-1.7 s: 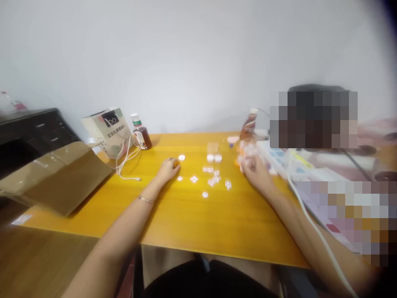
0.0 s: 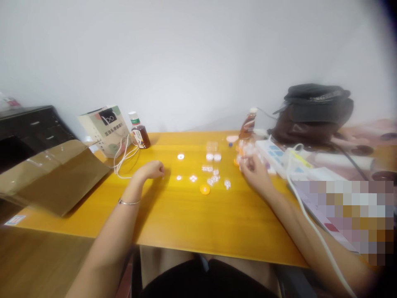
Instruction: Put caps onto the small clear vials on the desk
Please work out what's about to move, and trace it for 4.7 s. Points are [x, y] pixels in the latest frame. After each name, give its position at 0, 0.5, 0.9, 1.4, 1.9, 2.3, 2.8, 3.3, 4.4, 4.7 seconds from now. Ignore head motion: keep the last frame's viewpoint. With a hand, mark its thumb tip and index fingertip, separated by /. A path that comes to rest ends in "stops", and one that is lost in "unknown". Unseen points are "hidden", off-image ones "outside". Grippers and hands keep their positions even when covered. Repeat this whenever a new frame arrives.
left hand: [162, 174]/[163, 175] [161, 177]/[162, 178] [179, 177]/[181, 177] [202, 190]/[203, 189] [202, 188]/[203, 189] [202, 189]/[203, 189] [202, 188]/[203, 189] [202, 188]/[203, 190] [203, 189]/[204, 187] [203, 189]/[204, 187]
right hand: [240, 161]/[241, 160] [240, 161]/[241, 160] [236, 164]/[236, 162] [212, 184]/[212, 184] [209, 192]/[208, 187] [209, 193]/[208, 188] [208, 192]/[207, 189] [208, 193]/[207, 191] [208, 193]/[207, 195] [208, 193]/[207, 196]

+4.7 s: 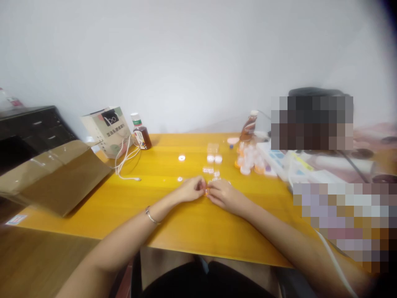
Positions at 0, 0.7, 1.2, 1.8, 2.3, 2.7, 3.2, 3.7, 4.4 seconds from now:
tiny white plastic insert: [194, 182] [194, 182] [194, 182] [195, 181] [197, 182] [199, 182] [205, 186] [206, 189] [208, 193]
left hand: [203, 190]/[205, 188] [182, 172]/[182, 173] [190, 178]/[192, 177] [194, 181]/[193, 180] [195, 180]/[196, 181] [195, 180]/[195, 182] [204, 188]/[206, 187] [206, 192]/[208, 194] [201, 197]/[208, 197]
right hand: [209, 195]/[208, 197] [209, 196]/[209, 196] [210, 196]/[209, 191] stops

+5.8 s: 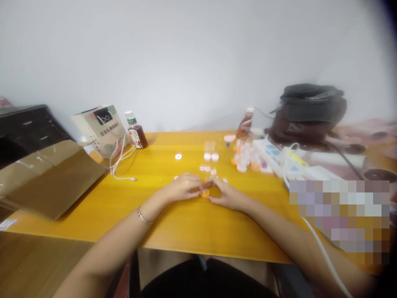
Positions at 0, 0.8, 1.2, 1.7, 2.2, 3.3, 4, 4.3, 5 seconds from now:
orange round cap: [205, 193] [207, 193] [205, 194] [206, 194] [206, 186] [207, 179] stops
white round cap: [207, 156] [207, 156] [207, 156] [207, 156] [207, 156] [207, 156] [208, 157] [206, 161] [201, 174]
left hand: [202, 192]/[203, 192] [202, 195]/[206, 196] [202, 191]/[204, 191] [204, 192]/[205, 193] [203, 185]/[206, 184] [204, 185]/[207, 183] [206, 159]/[212, 158] [208, 161]/[208, 160] [199, 175]/[203, 169]
right hand: [209, 196]/[205, 188] [209, 196]/[205, 187] [209, 197]/[205, 188] [207, 196]/[204, 189] [207, 190]/[206, 180] [208, 184]/[211, 177] stops

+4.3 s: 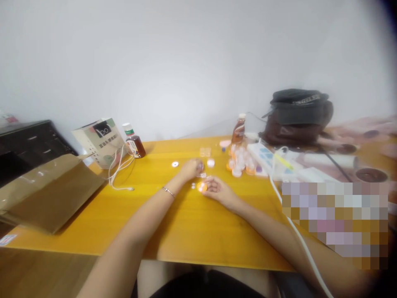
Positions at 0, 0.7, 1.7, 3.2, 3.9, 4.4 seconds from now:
white round cap: [201, 167] [194, 181] [199, 186] [200, 189] [191, 204] [191, 204]
left hand: [203, 167]/[204, 166] [193, 182]/[197, 176] [200, 189]/[207, 182] [199, 191]/[207, 185] [197, 198]/[198, 192] [203, 187]/[200, 189]

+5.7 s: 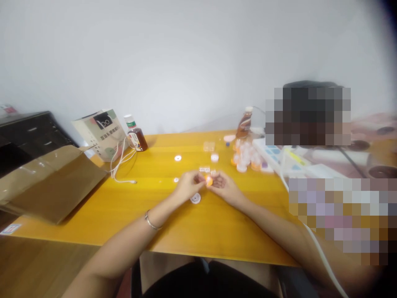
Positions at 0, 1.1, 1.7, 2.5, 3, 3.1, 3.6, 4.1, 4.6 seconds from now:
white round cap: [195, 198] [198, 178] [195, 173] [195, 174] [203, 179] [203, 179] [205, 180] [201, 179] [205, 179]
left hand: [206, 182]/[204, 182] [197, 182]/[201, 175] [196, 177]/[191, 172] [195, 167]/[198, 179] [204, 177]/[199, 183] [206, 178]/[200, 183] [204, 175]/[199, 182] [202, 173]/[201, 183] [207, 178]/[203, 183]

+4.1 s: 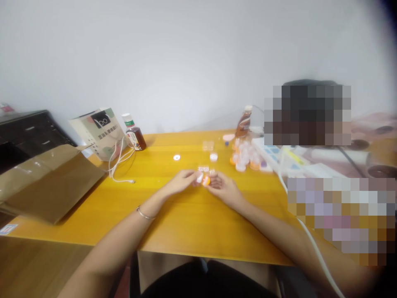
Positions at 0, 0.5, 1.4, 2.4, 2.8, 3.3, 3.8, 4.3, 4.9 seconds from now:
white round cap: [200, 178] [204, 179] [203, 180] [205, 199] stops
small white plastic clip: hidden hidden hidden [223, 183] [220, 180] [209, 180] [208, 182] stops
left hand: [200, 172]/[200, 182] [206, 177]/[202, 182] [209, 184]/[202, 185] [202, 181]/[202, 179] [203, 185]/[206, 186] [199, 178]/[197, 177] [202, 179]/[203, 179] [205, 183]/[209, 181] [202, 185]/[209, 181]
right hand: [205, 186]/[206, 180] [206, 186]/[207, 178] [205, 187]/[208, 180] [220, 178]/[226, 177] [219, 181]/[220, 179] [209, 183]/[211, 182] [207, 186]/[207, 183] stops

